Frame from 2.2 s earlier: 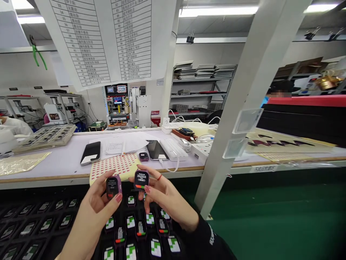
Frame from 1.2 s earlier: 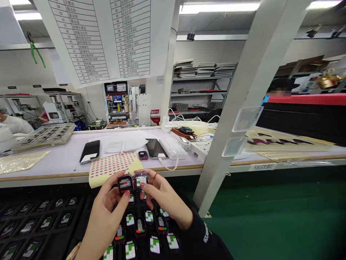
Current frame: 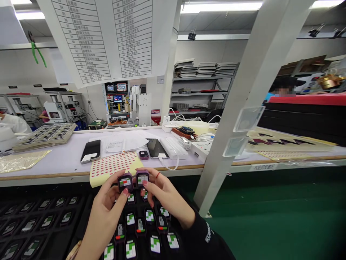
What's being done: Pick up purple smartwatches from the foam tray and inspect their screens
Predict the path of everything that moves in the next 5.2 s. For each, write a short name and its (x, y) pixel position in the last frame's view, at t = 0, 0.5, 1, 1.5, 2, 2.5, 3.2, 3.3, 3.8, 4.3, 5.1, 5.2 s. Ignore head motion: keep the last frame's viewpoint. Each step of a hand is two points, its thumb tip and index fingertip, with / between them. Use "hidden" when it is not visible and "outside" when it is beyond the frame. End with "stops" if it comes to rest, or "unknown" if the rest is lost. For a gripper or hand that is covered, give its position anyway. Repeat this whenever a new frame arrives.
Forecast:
purple smartwatch: (125, 183) (125, 182) (126, 184) (124, 183) (125, 184) (126, 185) (170, 251) outside hidden hidden outside outside
purple smartwatch: (143, 179) (143, 178) (143, 178) (143, 178) (143, 179) (143, 178) (157, 169) (159, 170) (159, 171) (155, 176) (138, 194) (138, 193)
left hand: (128, 185)/(124, 172) (131, 187)/(123, 171) (130, 189)/(123, 172) (128, 187)/(122, 172) (126, 185)/(123, 173) (131, 187)/(126, 174) outside/(169, 232) outside/(171, 249) outside outside/(160, 258) (132, 202)/(133, 181) (132, 202)/(133, 181)
right hand: (140, 181)/(136, 171) (145, 176)/(138, 170) (144, 179)/(138, 171) (144, 186)/(136, 169) (145, 186)/(137, 169) (145, 184)/(137, 167) (165, 165)/(151, 159) (166, 165)/(152, 158) (166, 166)/(152, 159) (161, 169)/(147, 164) (143, 186)/(130, 182) (143, 187)/(130, 181)

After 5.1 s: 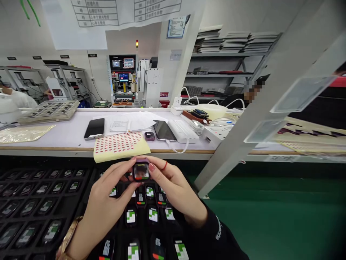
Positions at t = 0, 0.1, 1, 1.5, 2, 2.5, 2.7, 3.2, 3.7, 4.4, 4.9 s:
purple smartwatch: (142, 171) (142, 171) (140, 173) (132, 172) (141, 178) (120, 162) (118, 160) (119, 160) (121, 163) (132, 172) (128, 170)
clear protective film: hidden hidden hidden hidden hidden (157, 162) (156, 164) (145, 166) (139, 166) hidden hidden
left hand: (134, 179)/(137, 158) (134, 179)/(137, 159) (134, 180)/(137, 159) (136, 187)/(128, 158) (138, 187)/(143, 164) (119, 169)/(115, 148) (117, 168)/(112, 148) (118, 168)/(113, 148) (120, 169)/(115, 149) (132, 180)/(130, 159) (126, 177)/(124, 159)
right hand: (148, 164)/(134, 159) (148, 165)/(135, 158) (147, 165)/(135, 159) (143, 180)/(143, 176) (155, 168)/(152, 177) (176, 151)/(172, 153) (162, 156)/(163, 147) (151, 159)/(150, 158) (148, 164)/(138, 163) (141, 168)/(133, 166) (137, 168)/(130, 168)

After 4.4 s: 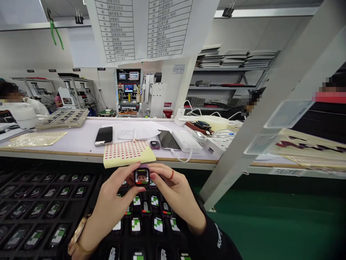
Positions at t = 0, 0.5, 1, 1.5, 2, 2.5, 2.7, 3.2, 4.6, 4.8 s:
purple smartwatch: (142, 176) (138, 174) (79, 159) (61, 144) (63, 141) (56, 143) (56, 145) (56, 147) (138, 158) (143, 162)
left hand: (140, 185)/(140, 165) (135, 182)/(134, 164) (83, 169)/(73, 147) (66, 156)/(56, 130) (69, 153)/(59, 128) (65, 154)/(51, 128) (63, 156)/(51, 130) (63, 158)/(51, 131) (140, 168)/(134, 147) (145, 171)/(141, 149)
right hand: (150, 172)/(143, 170) (147, 173)/(140, 172) (168, 164)/(162, 163) (171, 168)/(164, 165) (172, 171)/(164, 169) (172, 173)/(164, 171) (175, 172)/(166, 170) (174, 167)/(167, 166) (172, 166)/(171, 166) (169, 167)/(170, 168)

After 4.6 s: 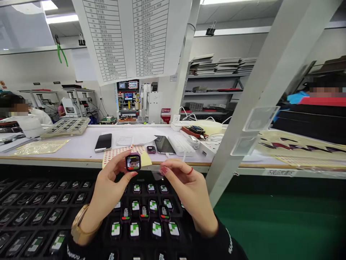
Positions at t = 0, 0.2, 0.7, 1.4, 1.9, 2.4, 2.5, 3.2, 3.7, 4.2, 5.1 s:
purple smartwatch: (133, 162) (137, 165) (150, 174) (150, 174) (149, 174) (149, 174) (149, 174) (148, 170) (148, 169) (149, 169) (144, 169)
clear protective film: (157, 173) (154, 176) (152, 176) (151, 176) (150, 177) (149, 175) hidden hidden hidden hidden hidden
left hand: (135, 170)/(129, 151) (140, 173)/(135, 153) (149, 183)/(149, 164) (149, 183)/(148, 164) (149, 182)/(148, 163) (149, 182)/(149, 164) (149, 183)/(148, 164) (147, 177)/(140, 159) (147, 178)/(141, 159) (148, 176)/(145, 161) (144, 169)/(141, 165)
right hand: (163, 168)/(161, 167) (160, 169)/(160, 169) (155, 171)/(155, 172) (157, 170)/(157, 172) (156, 169)/(156, 172) (156, 170)/(155, 171) (156, 170)/(155, 170) (160, 164)/(145, 172) (159, 165)/(144, 173) (145, 176)/(142, 165) (142, 175)/(139, 167)

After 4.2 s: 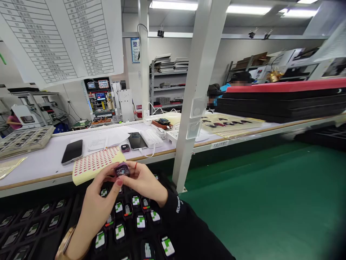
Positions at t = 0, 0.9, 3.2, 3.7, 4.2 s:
left hand: (122, 178)/(118, 164) (117, 172)/(115, 168) unknown

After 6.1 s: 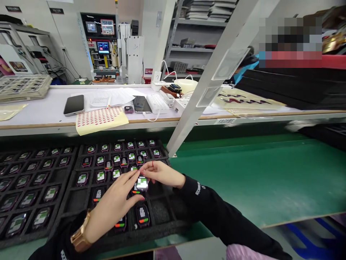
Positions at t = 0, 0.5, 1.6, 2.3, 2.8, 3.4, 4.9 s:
purple smartwatch: (120, 186) (118, 193) (118, 193) (118, 193) (111, 190) (119, 129) (125, 125)
purple smartwatch: (142, 183) (131, 185) (126, 188) (112, 183) (94, 152) (102, 130) (116, 134)
left hand: (138, 196)/(142, 171) (132, 194)/(132, 170) (123, 193)/(126, 179) (117, 190)/(115, 171) (102, 162)/(97, 144) (110, 134)/(104, 121) (114, 132)/(117, 126)
right hand: (140, 172)/(139, 174) (134, 170)/(134, 177) (126, 185)/(133, 179) (119, 185)/(120, 189) (109, 179)/(112, 189) (116, 132)/(115, 124) (125, 130)/(121, 121)

